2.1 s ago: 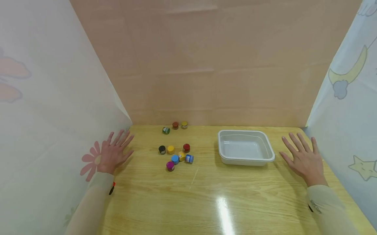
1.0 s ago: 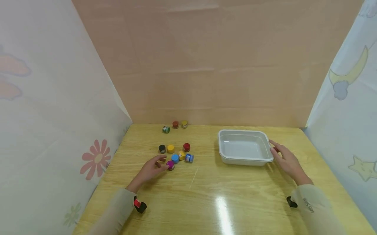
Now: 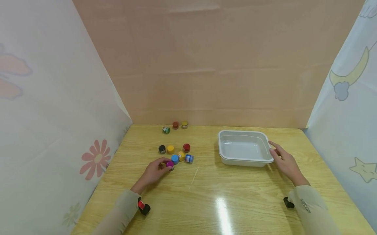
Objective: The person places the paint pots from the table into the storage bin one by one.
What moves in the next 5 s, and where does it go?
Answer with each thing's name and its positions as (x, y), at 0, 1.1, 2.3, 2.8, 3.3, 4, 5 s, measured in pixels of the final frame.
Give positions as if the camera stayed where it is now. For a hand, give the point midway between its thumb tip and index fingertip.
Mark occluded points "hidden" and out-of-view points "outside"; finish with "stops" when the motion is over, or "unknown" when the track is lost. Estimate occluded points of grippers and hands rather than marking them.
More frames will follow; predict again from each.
magenta paint pot: (170, 165) (176, 156) (188, 152) (198, 147) (211, 143) (227, 135) (238, 135)
white plastic storage bin: (245, 148) (245, 148) (240, 148) (236, 148) (233, 148) (231, 148) (229, 148)
left hand: (173, 166) (178, 155) (193, 152) (204, 148) (217, 143) (233, 136) (243, 135)
right hand: (275, 146) (275, 146) (270, 146) (265, 146) (262, 146) (259, 145) (257, 145)

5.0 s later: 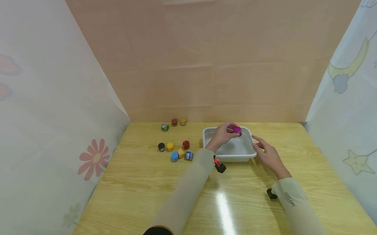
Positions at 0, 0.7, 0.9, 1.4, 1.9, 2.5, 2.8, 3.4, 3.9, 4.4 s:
magenta paint pot: (237, 131) (236, 137) (236, 139) (236, 140) (239, 140) stops
left hand: (243, 131) (241, 139) (242, 140) (242, 141) (243, 141) (243, 135) (231, 134) (201, 146) (195, 153) (196, 156)

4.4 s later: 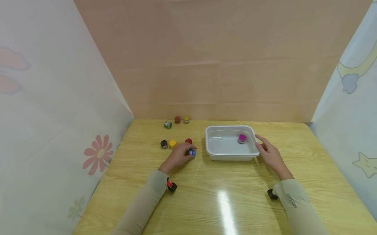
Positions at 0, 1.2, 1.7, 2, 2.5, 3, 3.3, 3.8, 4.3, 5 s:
blue paint pot: (192, 153) (193, 152) (195, 148) (198, 145) (203, 142) (215, 139) (223, 137) (231, 138) (237, 137) (242, 141)
left hand: (198, 154) (199, 153) (200, 149) (203, 146) (208, 143) (219, 140) (228, 137) (239, 139) (245, 138) (249, 143)

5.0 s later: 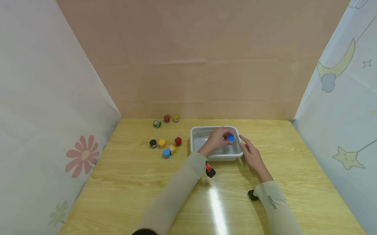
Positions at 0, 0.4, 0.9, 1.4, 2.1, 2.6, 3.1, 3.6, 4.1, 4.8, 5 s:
left hand: (237, 140) (237, 144) (237, 145) (235, 146) (235, 143) (233, 138) (209, 136) (178, 144) (174, 149) stops

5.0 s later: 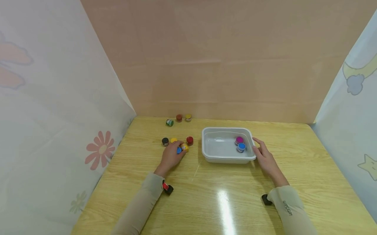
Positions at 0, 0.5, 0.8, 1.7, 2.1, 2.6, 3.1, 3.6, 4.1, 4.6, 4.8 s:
yellow paint pot: (184, 148) (185, 145) (183, 142) (185, 143) (185, 144) (190, 144) (202, 146) (220, 143) (230, 143) (238, 144) (242, 146)
left hand: (188, 149) (187, 146) (186, 143) (189, 145) (189, 144) (194, 144) (208, 146) (227, 144) (237, 144) (246, 146) (249, 147)

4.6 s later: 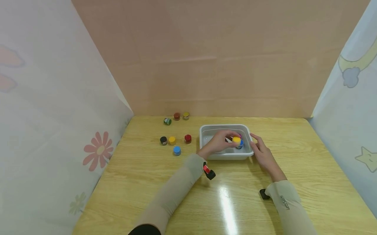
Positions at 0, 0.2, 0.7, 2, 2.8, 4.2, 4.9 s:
yellow paint pot: (236, 141) (239, 142) (243, 145) (243, 150) stops
left hand: (244, 142) (247, 144) (251, 147) (249, 152) (248, 152) (241, 139) (199, 136)

